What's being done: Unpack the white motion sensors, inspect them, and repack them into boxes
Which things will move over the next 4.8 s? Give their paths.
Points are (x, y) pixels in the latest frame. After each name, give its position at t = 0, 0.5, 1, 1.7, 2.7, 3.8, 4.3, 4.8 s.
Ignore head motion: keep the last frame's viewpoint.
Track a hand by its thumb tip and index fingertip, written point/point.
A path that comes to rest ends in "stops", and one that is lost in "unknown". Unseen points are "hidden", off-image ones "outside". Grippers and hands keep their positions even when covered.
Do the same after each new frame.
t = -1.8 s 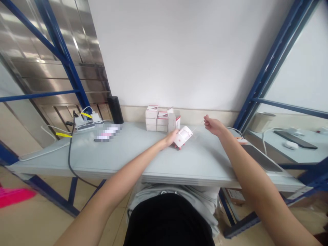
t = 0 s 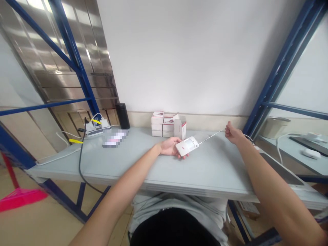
white motion sensor: (187, 146) (184, 145) (182, 141) (181, 141) (181, 134) (186, 138) stops
clear plastic bag: hidden (198, 137) (198, 137) (198, 137) (198, 137) (198, 137) (196, 134) (198, 125)
left hand: (183, 142)/(189, 150) (182, 140)/(187, 147) (179, 136)/(185, 141) (178, 136)/(184, 141) (177, 131)/(185, 133) (184, 135)/(188, 133) stops
right hand: (226, 118)/(228, 126) (224, 119)/(223, 126) (207, 119)/(208, 128) (199, 125)/(201, 132) (192, 128)/(191, 127) (196, 128)/(197, 130) (194, 129)/(194, 130) (191, 131)/(191, 132)

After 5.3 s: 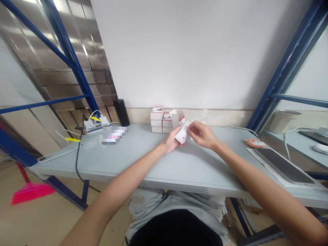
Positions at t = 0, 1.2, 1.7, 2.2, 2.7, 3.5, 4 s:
white motion sensor: (182, 135) hidden (182, 127) (189, 136) (189, 136) (189, 132) (184, 127)
clear plastic bag: (196, 120) (193, 121) (185, 117) (189, 130) (189, 132) (189, 129) (183, 125)
left hand: (182, 126)/(188, 132) (179, 128)/(185, 124) (177, 124)/(185, 126) (185, 137)/(187, 131) (192, 143)/(190, 136) (192, 143)/(189, 135) (188, 129)/(185, 126)
right hand: (189, 132)/(190, 132) (174, 135)/(166, 123) (187, 124)/(184, 126) (190, 140)/(187, 135) (192, 148)/(187, 141) (190, 147)/(191, 145) (191, 138)/(194, 143)

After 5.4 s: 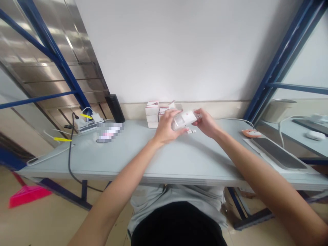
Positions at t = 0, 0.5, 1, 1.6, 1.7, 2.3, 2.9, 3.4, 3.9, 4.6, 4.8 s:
left hand: (187, 129)/(180, 112) (182, 120)/(178, 119) (176, 115)/(184, 114) (176, 114)/(179, 124) (175, 113)/(178, 124) (180, 119)/(180, 117) (177, 114)/(180, 126) (176, 115)/(182, 127) (176, 115)/(182, 128) (176, 114)/(177, 116) (175, 114)/(178, 113)
right hand: (192, 110)/(196, 115) (189, 116)/(194, 123) (192, 111)/(196, 119) (193, 108)/(197, 117) stops

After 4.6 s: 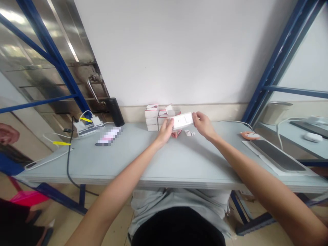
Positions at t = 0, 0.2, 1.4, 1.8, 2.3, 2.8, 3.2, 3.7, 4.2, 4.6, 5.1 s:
white motion sensor: (182, 121) (183, 121) (177, 121) (177, 121) (189, 105) (180, 107) (178, 113) (179, 119) hidden hidden hidden
clear plastic bag: (182, 121) (183, 121) (176, 121) (175, 119) (188, 105) (179, 105) (177, 111) (179, 118) hidden hidden hidden
white and red sensor box: (173, 113) (173, 113) (173, 113) (173, 113) (176, 122) (178, 125) (180, 131) (181, 131) (179, 124) (179, 123) (177, 121)
small white mounting piece: (188, 133) (188, 133) (188, 133) (188, 133) (188, 133) (188, 133) (188, 133) (188, 133) (188, 132) (188, 133) (185, 121)
left hand: (175, 117)/(176, 119) (175, 117)/(177, 116) (164, 113)/(173, 125) (159, 110)/(171, 122) (179, 126)/(168, 110) (177, 132)/(172, 110) (179, 132)/(169, 109) (180, 131)/(177, 115) (176, 128)/(175, 118) (176, 128)/(175, 119) (175, 128)/(173, 116)
right hand: (192, 112)/(196, 121) (192, 111)/(196, 120) (188, 116)/(192, 120) (186, 122)/(181, 116) (191, 112)/(195, 108) (186, 118)/(190, 112) (183, 120)/(187, 119) (188, 117)/(185, 116) (188, 131)/(187, 130) (189, 133)/(185, 133) (186, 122)/(183, 122)

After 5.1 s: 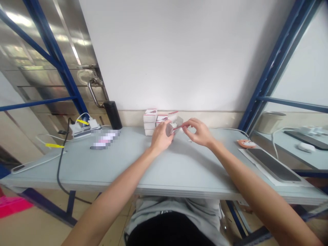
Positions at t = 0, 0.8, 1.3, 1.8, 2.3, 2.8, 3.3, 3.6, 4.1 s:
white and red sensor box: (175, 127) (175, 132) (179, 133) (178, 134) (179, 135) (179, 137) stops
left hand: (172, 133)/(171, 122) (177, 135)/(173, 123) (176, 136)/(173, 125) (176, 136)/(181, 127) (176, 136)/(182, 128) (179, 137)/(174, 121) (179, 136)/(180, 128) (179, 136)/(180, 130) (178, 135)/(177, 123)
right hand: (184, 128)/(181, 128) (184, 127)/(179, 123) (188, 140)/(190, 139) (184, 123)/(185, 125) (185, 127)/(185, 122) (185, 127)/(185, 121) (186, 122)/(183, 123) (184, 126)/(186, 116) (181, 123)/(183, 127)

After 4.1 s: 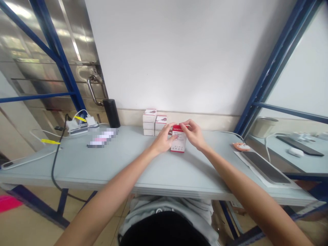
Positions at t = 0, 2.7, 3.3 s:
white and red sensor box: (178, 140) (213, 121) (212, 117)
stack of white and red boxes: (154, 124) (205, 128) (204, 123)
right hand: (181, 124)/(182, 128) (221, 125)/(215, 128) (222, 123)/(216, 128)

